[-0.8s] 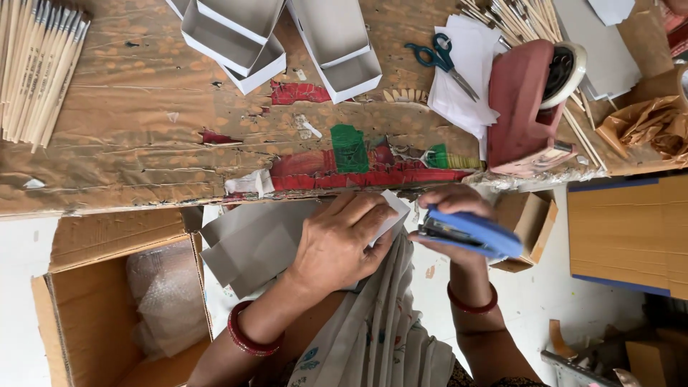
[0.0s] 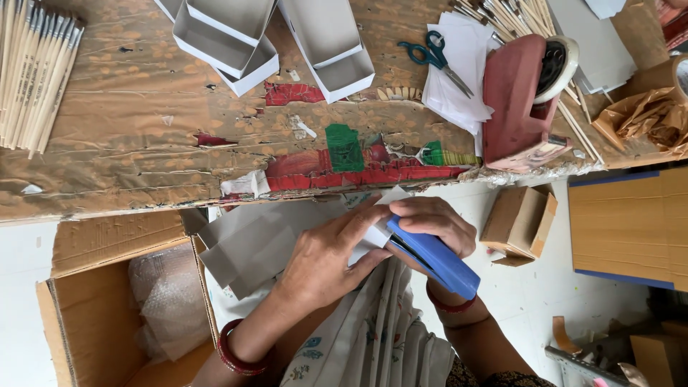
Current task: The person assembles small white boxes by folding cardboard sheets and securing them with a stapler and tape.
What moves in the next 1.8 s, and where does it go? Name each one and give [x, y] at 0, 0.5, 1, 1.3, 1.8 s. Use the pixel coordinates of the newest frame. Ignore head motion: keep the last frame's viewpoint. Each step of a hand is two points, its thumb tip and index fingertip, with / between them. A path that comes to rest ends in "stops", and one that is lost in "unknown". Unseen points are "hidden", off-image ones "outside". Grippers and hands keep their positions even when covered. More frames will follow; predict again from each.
blue stapler: [432, 257] [436, 131] [426, 134] stops
small white folded cardboard box: [378, 224] [324, 231] [365, 211] [341, 211] [345, 214]
left hand: [385, 253]/[382, 207] [305, 222]/[289, 204] [361, 260]/[360, 223] [357, 233]/[341, 204] [348, 215]/[345, 205]
right hand: [381, 239]/[406, 221] [427, 161]/[456, 128] [385, 194]/[401, 156] [364, 209]/[356, 195] [373, 207]/[367, 189]

